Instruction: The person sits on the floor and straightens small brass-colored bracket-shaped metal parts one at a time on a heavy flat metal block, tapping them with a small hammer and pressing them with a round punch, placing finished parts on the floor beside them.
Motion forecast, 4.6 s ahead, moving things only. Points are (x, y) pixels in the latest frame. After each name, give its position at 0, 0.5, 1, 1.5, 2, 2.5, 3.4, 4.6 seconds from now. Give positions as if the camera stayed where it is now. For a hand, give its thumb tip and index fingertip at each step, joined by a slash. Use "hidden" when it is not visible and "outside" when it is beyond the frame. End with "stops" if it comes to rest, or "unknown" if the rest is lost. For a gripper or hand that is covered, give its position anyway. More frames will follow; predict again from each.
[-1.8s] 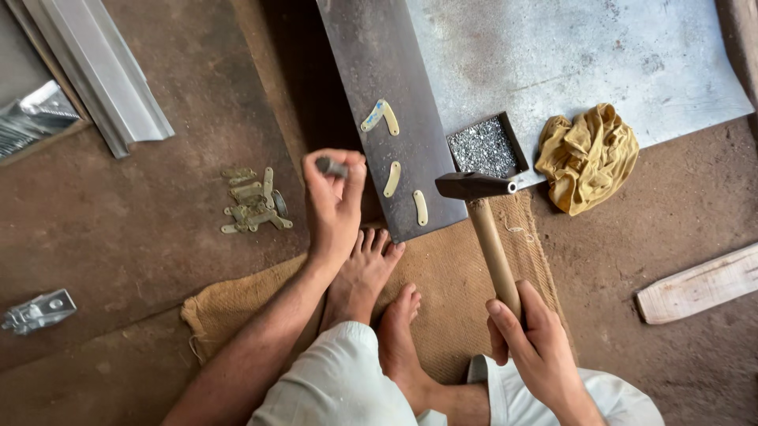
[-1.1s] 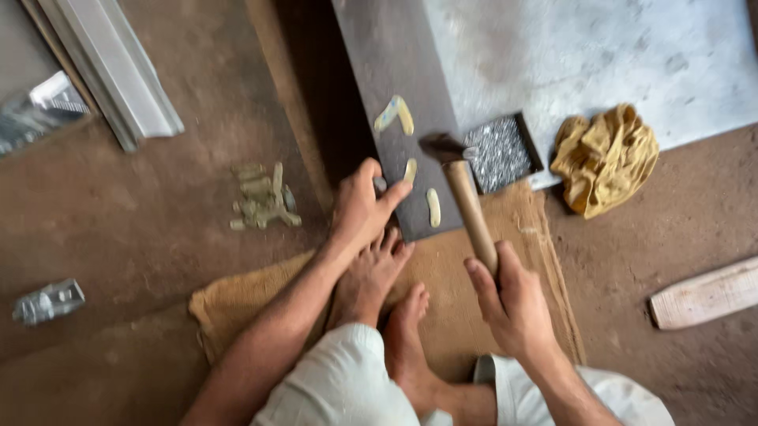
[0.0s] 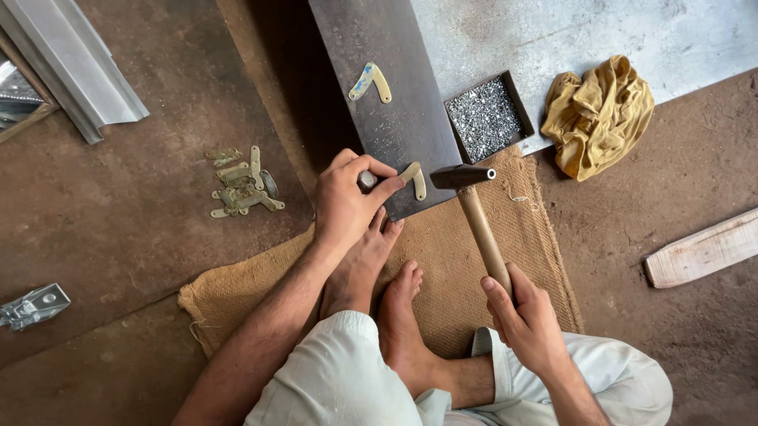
small wooden-handled hammer: (476, 219) (462, 201) (465, 198) (497, 224) (478, 202) (465, 189) (481, 200) (453, 206)
round steel punch: (367, 180) (368, 174) (374, 168) (415, 138) (420, 155) (368, 175) (373, 170) (370, 168)
left hand: (401, 181)/(388, 176) (399, 177)/(384, 171) (405, 174)/(386, 170) (416, 145)/(424, 126) (422, 161)/(425, 137) (399, 167)/(379, 171) stops
right hand: (488, 280)/(495, 301) (470, 260)/(482, 276) (476, 256)/(491, 273) (507, 295)/(510, 317) (491, 271)/(496, 292) (479, 258)/(479, 276) (473, 261)/(471, 272) (460, 259)/(466, 268)

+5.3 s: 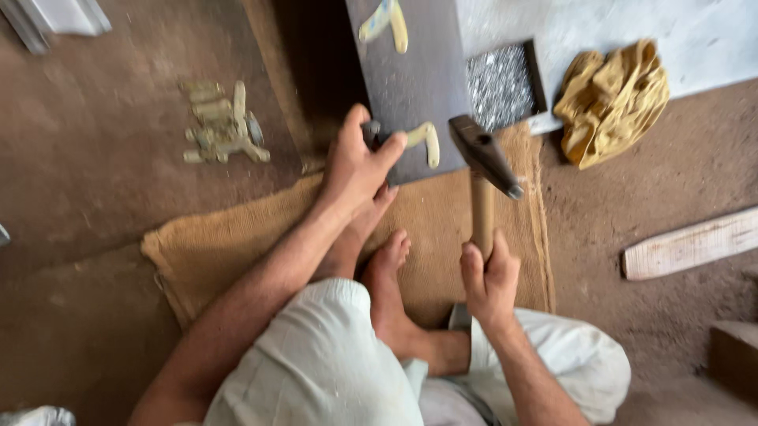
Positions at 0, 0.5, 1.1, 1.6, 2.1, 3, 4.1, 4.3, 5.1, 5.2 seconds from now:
small wooden-handled hammer: (482, 189) (496, 181) (471, 264) (471, 264) (471, 264) (464, 156) (424, 211) stops
round steel punch: (371, 130) (369, 132) (324, 26) (351, 11) (341, 124) (364, 123) (177, 146) (197, 154) (287, 205) (300, 209)
curved brass link: (416, 136) (414, 136) (373, 16) outside (401, 120) (412, 115) outside stops
curved brass link: (432, 147) (430, 147) (396, 21) outside (420, 132) (424, 135) (397, 12) stops
curved brass link: hidden hidden hidden hidden hidden hidden hidden hidden (328, 191) (343, 201)
left hand: (401, 140)/(373, 141) (400, 138)/(374, 139) (360, 25)/(350, 35) outside (384, 123)/(363, 120) (400, 109)/(381, 127) (203, 126)/(187, 114) (221, 147)/(204, 129) (326, 208)/(317, 202) (340, 216)/(331, 205)
right hand: (469, 235)/(470, 247) (480, 240)/(470, 252) (481, 232)/(488, 230) (478, 96)/(480, 93) (511, 184)/(510, 183) (480, 220)/(495, 177) (418, 131)/(426, 124) (413, 139)/(418, 127) (369, 182)/(350, 176) (389, 179)/(358, 189)

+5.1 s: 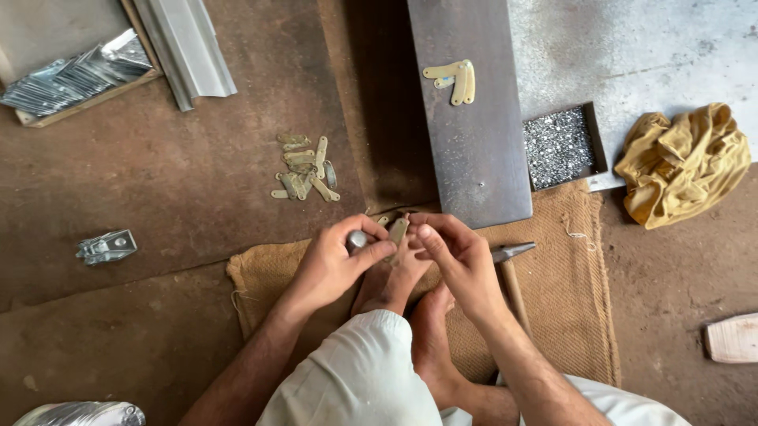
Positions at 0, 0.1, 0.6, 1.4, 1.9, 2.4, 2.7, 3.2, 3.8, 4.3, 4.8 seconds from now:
small wooden-handled hammer: (510, 282) (510, 282) (510, 282) (510, 282) (510, 282) (512, 287) (561, 297) (566, 240) (514, 191) (525, 189) (531, 191)
round steel punch: (356, 240) (368, 245) (384, 254) (375, 222) (402, 131) (494, 167) (497, 184) (437, 131) (420, 150) stops
curved brass link: (398, 231) (411, 240) (468, 252) (488, 203) stops
curved brass link: hidden hidden (441, 250) (431, 206) (477, 159) (477, 159) (477, 159) (477, 159) (465, 158) stops
left hand: (390, 246)/(382, 240) (402, 255)/(395, 244) (423, 257)/(416, 242) (410, 220)/(408, 212) (433, 137)/(424, 133) (490, 183)/(497, 161) (487, 193)/(500, 176) (442, 150)/(441, 131) (457, 157)/(434, 147) (462, 154)/(436, 143) (466, 155)/(440, 142)
right hand: (431, 226)/(414, 219) (450, 224)/(419, 232) (471, 252)/(469, 234) (483, 201)/(485, 187) (482, 200)/(486, 185) (507, 299)/(529, 282) (534, 328)/(555, 329) (534, 279)/(548, 296) (506, 229)/(516, 242) (517, 221)/(516, 237) (519, 218)/(524, 229)

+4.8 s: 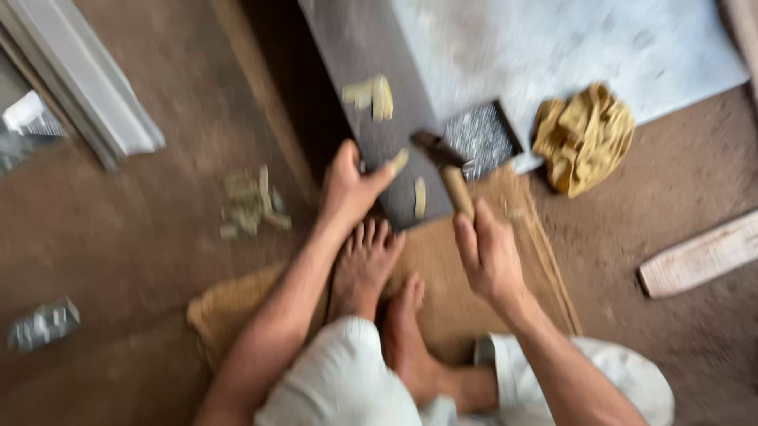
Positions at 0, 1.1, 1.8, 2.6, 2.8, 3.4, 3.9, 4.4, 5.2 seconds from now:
small wooden-handled hammer: (454, 183) (462, 223) (467, 240) (480, 230) (451, 206) (447, 206) (458, 208) (464, 203) (493, 297)
round steel punch: (360, 167) (368, 196) (408, 162) (319, 181) (364, 194) (367, 186) (367, 188) (366, 190) (324, 104)
curved brass link: (419, 198) (419, 198) (419, 198) (419, 198) (419, 196) (419, 195) (420, 193) (419, 194) (374, 90)
curved brass link: (397, 163) (408, 191) (407, 191) (405, 191) (409, 186) (409, 186) (411, 185) (410, 186) (357, 90)
left hand: (397, 163)/(373, 155) (397, 199)/(386, 191) (414, 168)/(394, 122) (360, 169)/(317, 152) (402, 190)/(364, 167) (404, 182)/(381, 175) (403, 182)/(380, 173) (403, 181)/(368, 162) (359, 99)/(340, 81)
right hand: (455, 209)/(463, 219) (473, 263)/(478, 223) (481, 285)/(484, 246) (494, 286)/(499, 235) (467, 256)/(473, 213) (473, 256)/(475, 214) (476, 254)/(481, 215) (473, 259)/(481, 216) (483, 227)/(487, 222)

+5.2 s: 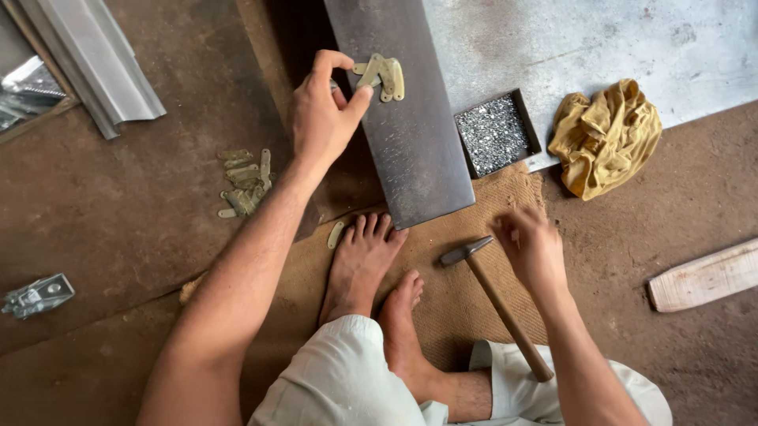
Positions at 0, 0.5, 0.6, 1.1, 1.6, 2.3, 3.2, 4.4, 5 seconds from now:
small wooden-handled hammer: (496, 299) (496, 299) (496, 299) (496, 299) (496, 299) (496, 299) (496, 299) (483, 219) (450, 202)
round steel punch: (334, 86) (321, 219) (315, 222) (285, 237) (319, 252) (221, 223) (369, 171) stops
curved brass link: (387, 75) (404, 80) stops
curved brass link: (335, 234) (341, 226) (335, 228) (300, 217) (353, 212) (437, 203) (429, 194) stops
curved brass link: hidden hidden hidden hidden hidden (240, 201) (400, 173) (404, 168) (405, 167)
left hand: (371, 83)/(352, 62) (343, 207)/(333, 202) (340, 229)/(329, 225) (307, 221)/(293, 214) (347, 256)/(340, 241) (244, 204)/(232, 206) (390, 145)/(388, 139) (396, 170)/(372, 159) (400, 171)/(377, 164)
right hand: (493, 226)/(496, 221) (472, 133)/(475, 126) (469, 140)/(475, 130) (492, 154)/(501, 150) (412, 234)/(413, 210) (443, 204)/(448, 191) (452, 223)/(475, 190) (478, 273)/(486, 283) (465, 252)/(473, 267)

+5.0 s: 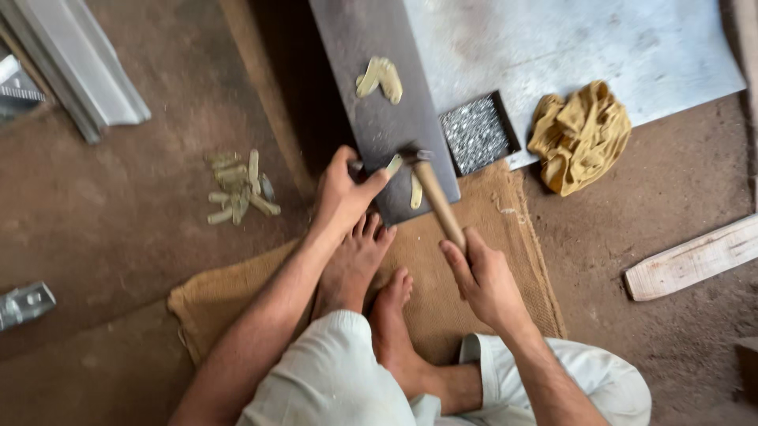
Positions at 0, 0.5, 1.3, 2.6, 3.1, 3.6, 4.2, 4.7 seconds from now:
small wooden-handled hammer: (436, 199) (481, 229) (511, 242) (448, 209) (456, 220) (473, 209) (449, 198) (451, 211)
round steel punch: (355, 167) (370, 188) (417, 158) (365, 183) stops
curved brass link: (392, 167) (408, 184) hidden (408, 178) stops
left hand: (387, 170)/(364, 164) (397, 192)/(386, 186) (425, 173)/(427, 154) (396, 183)/(383, 182) stops
right hand: (452, 248)/(460, 262) (492, 293)/(501, 253) (526, 327)/(540, 280) (482, 274)/(487, 237) (462, 274)/(473, 241) stops

